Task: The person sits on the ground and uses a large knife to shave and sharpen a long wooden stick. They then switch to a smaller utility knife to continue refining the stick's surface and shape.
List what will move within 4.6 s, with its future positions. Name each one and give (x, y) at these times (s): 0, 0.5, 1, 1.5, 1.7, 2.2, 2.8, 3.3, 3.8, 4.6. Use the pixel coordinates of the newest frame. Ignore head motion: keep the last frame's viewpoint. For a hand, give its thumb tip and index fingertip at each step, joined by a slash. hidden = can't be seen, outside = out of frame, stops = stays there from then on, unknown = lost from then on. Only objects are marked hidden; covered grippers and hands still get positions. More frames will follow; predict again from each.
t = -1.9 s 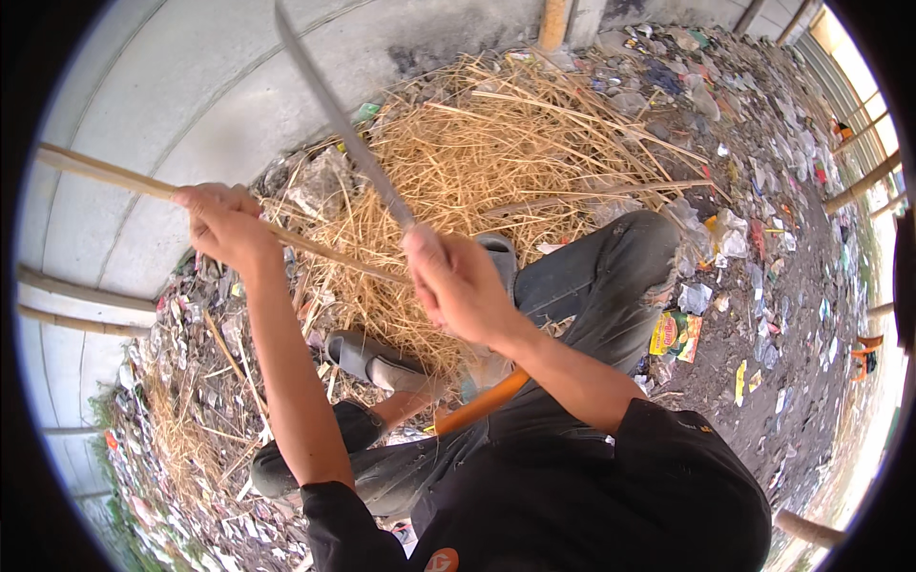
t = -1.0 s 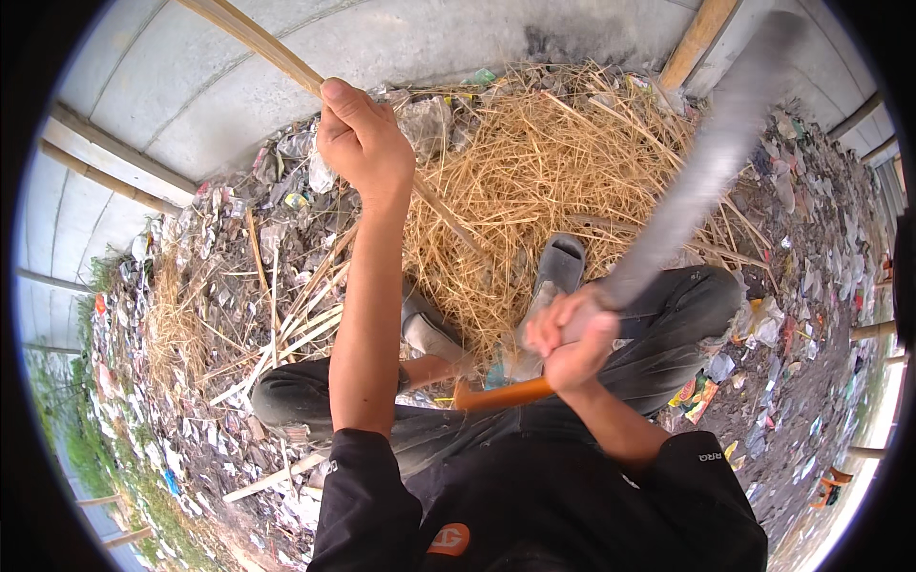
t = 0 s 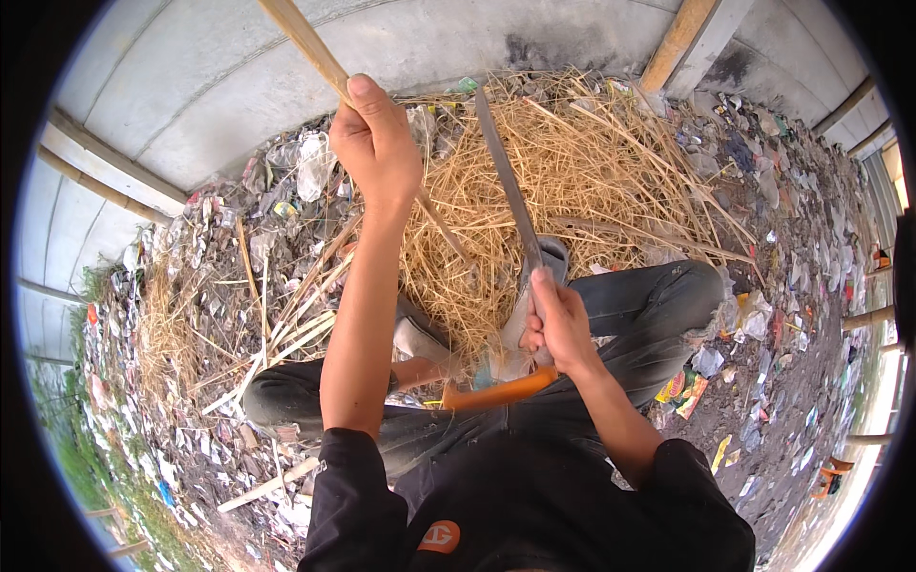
long bamboo stick: (379, 140) (394, 129) (378, 141) (276, 199) (299, 161) (363, 128) (363, 118) (402, 107) (352, 133) (378, 119)
large steel machete: (518, 214) (491, 305) (621, 171) (487, 274) (491, 280) (468, 253) (551, 163) (730, 144) (547, 129) (513, 217)
left hand: (353, 80)/(382, 123) (364, 75)/(392, 126) (346, 101)/(382, 144) (196, 194)/(262, 204) (240, 151)/(303, 173) (333, 99)/(368, 137) (344, 88)/(376, 129) (387, 75)/(411, 120) (325, 108)/(361, 140) (372, 96)/(395, 127)
right hand: (544, 269)/(535, 309) (505, 324)/(505, 355) (554, 268)/(528, 290) (496, 313)/(501, 337) (499, 317)/(502, 345) (487, 311)/(494, 339) (528, 271)/(511, 293) (631, 227)/(568, 231) (543, 202)/(527, 241) (519, 270)/(522, 303)

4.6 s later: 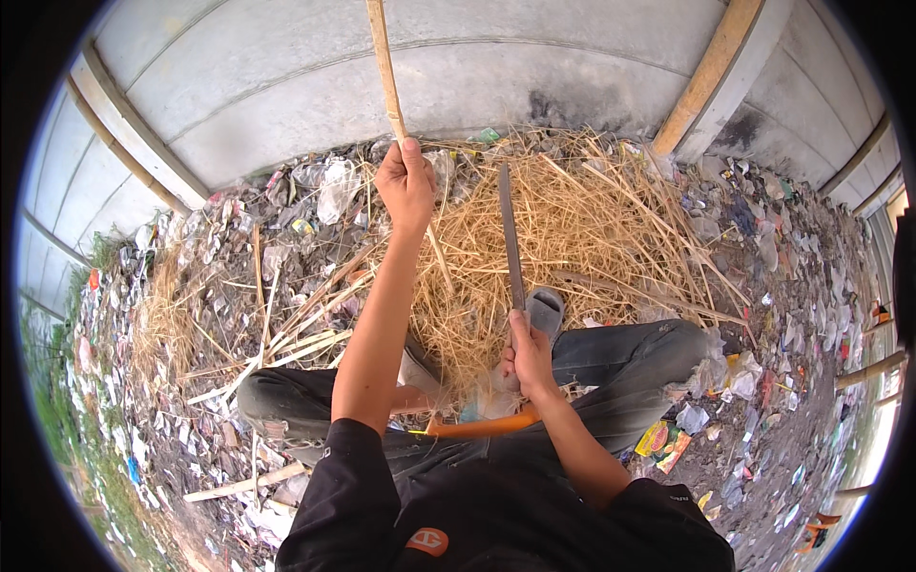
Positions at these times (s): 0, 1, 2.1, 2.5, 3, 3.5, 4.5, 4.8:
long bamboo stick: (406, 160) (401, 157) (373, 167) (371, 164) (366, 155) (352, 167) (335, 176) (320, 185)
large steel machete: (514, 265) (489, 330) (464, 297) (708, 191) (455, 244) (465, 320) (472, 335) (476, 336)
left hand: (404, 139)/(420, 170) (401, 121)/(414, 151) (373, 150)/(389, 180) (370, 151)/(388, 181) (365, 149)/(384, 180) (349, 152)/(369, 181) (326, 164)/(349, 192) (315, 175)/(338, 203)
right hand: (514, 313)/(514, 344) (500, 336)/(494, 366) (490, 335)/(492, 362) (629, 274)/(559, 274) (480, 288)/(475, 326) (476, 343)/(475, 370) (478, 355)/(480, 384) (491, 344)/(485, 370)

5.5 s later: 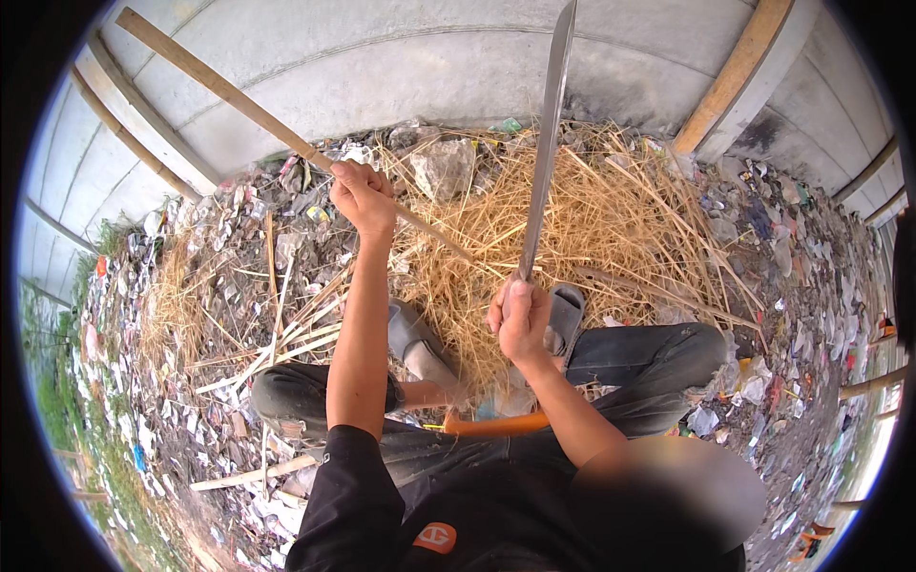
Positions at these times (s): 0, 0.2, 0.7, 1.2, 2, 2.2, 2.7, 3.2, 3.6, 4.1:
long bamboo stick: (332, 170) (336, 177) (285, 208) (348, 157) (429, 122) (417, 136) (444, 143) (378, 160) (399, 164) (338, 189)
large steel machete: (541, 186) (491, 313) (492, 302) (515, 292) (526, 233) (650, 122) (496, 269) (495, 328) (694, 152) (487, 252)
left hand: (329, 167)/(357, 190) (325, 174)/(351, 198) (262, 202)/(301, 212) (354, 171)/(382, 180) (434, 126)/(459, 166) (414, 135)/(439, 177) (443, 132)/(448, 175) (378, 159)/(399, 194) (396, 158)/(416, 194) (335, 192)/(367, 213)
right hand: (514, 283)/(500, 310) (492, 328)/(504, 350) (504, 319)/(500, 345) (525, 324)/(522, 355) (547, 269)/(536, 308) (661, 193)/(614, 233) (520, 317)/(515, 353) (507, 343)/(498, 375) (691, 232)/(624, 266) (508, 297)/(506, 333)

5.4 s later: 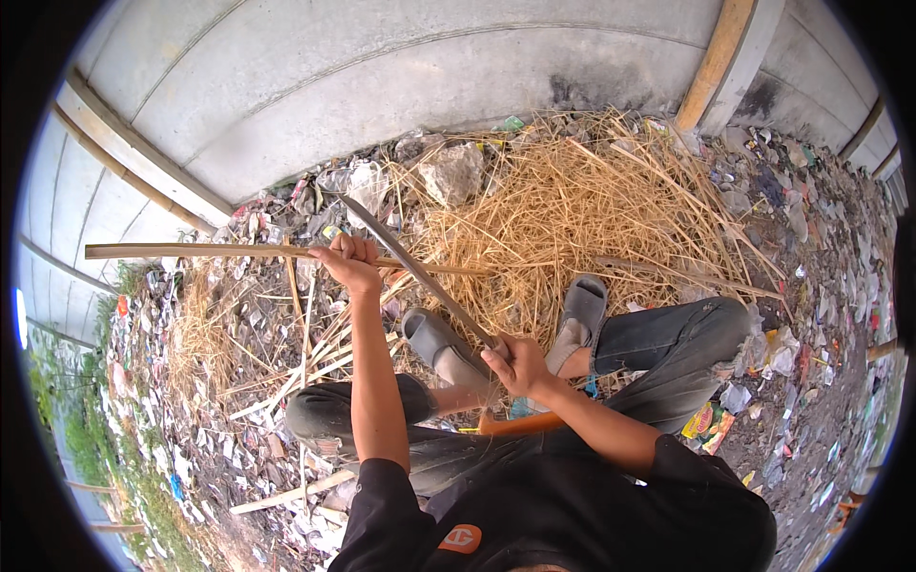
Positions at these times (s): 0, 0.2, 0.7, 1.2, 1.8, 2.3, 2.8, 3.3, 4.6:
long bamboo stick: (308, 253) (310, 263) (311, 293) (317, 351) (344, 342) (367, 330) (424, 350) (553, 347) (476, 326)
large steel machete: (426, 282) (525, 310) (526, 310) (580, 262) (807, 298) (706, 378) stops
blue utility knife: (591, 386) (591, 386) (591, 386) (591, 386) (591, 386) (591, 386) (591, 386) (591, 386) (600, 368)
left hand: (305, 249)/(344, 259) (301, 260)/(343, 266) (301, 289)/(342, 291) (235, 399)/(274, 381) (260, 421)/(285, 401) (256, 405)/(290, 391) (294, 404)/(341, 394) (527, 467)/(529, 441) (473, 388)/(474, 376)
right hand: (489, 349)/(507, 360) (528, 331)/(539, 363) (533, 332)/(545, 359) (585, 321)/(589, 337) (796, 335)/(805, 341) (740, 388)/(748, 393) (626, 319)/(627, 308) (556, 343)/(548, 340) (588, 388)/(600, 374)

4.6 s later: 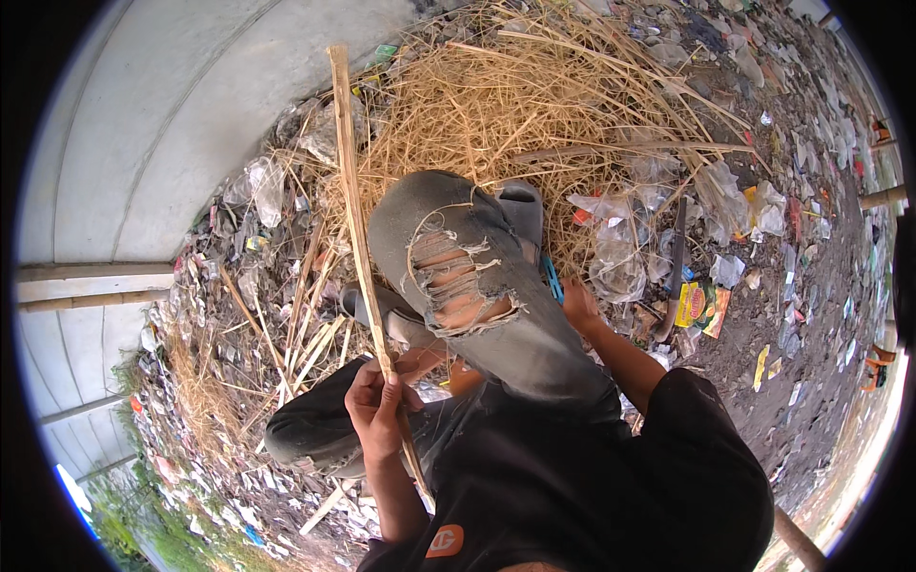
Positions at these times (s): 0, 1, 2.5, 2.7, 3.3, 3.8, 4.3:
long bamboo stick: (372, 307) (249, 266) (270, 230) stops
blue utility knife: (554, 282) hidden (217, 121) (227, 111) stops
left hand: (392, 376)/(393, 360) (228, 255)/(258, 209) (263, 223)/(281, 207) stops
right hand: (555, 301)/(565, 281) outside (281, 88)/(314, 109) (288, 80)/(325, 101) (283, 88)/(341, 107) (284, 86)/(346, 105) (292, 92)/(348, 102)

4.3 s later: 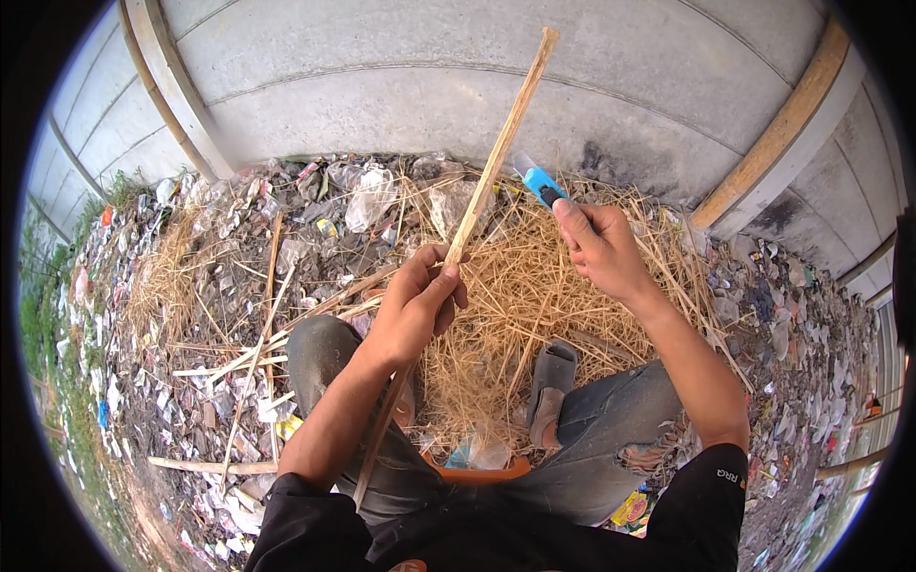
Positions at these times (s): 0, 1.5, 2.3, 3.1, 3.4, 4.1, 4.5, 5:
long bamboo stick: (449, 270) (460, 273) (472, 315) (449, 312) (459, 298) stops
blue utility knife: (555, 200) (509, 275) (582, 200) (623, 203) (599, 208) (613, 219) (613, 234) (611, 231)
left hand: (453, 265)/(466, 263) (467, 273)/(471, 274) (483, 309)/(480, 316) (459, 312)/(463, 319) (468, 295)/(475, 299) stops
right hand: (559, 207)/(578, 247) (492, 283)/(531, 307) (562, 202)/(597, 244) (628, 200)/(620, 216) (592, 219)/(594, 231) (607, 205)/(613, 244) (612, 212)/(600, 233) (609, 210)/(602, 241)

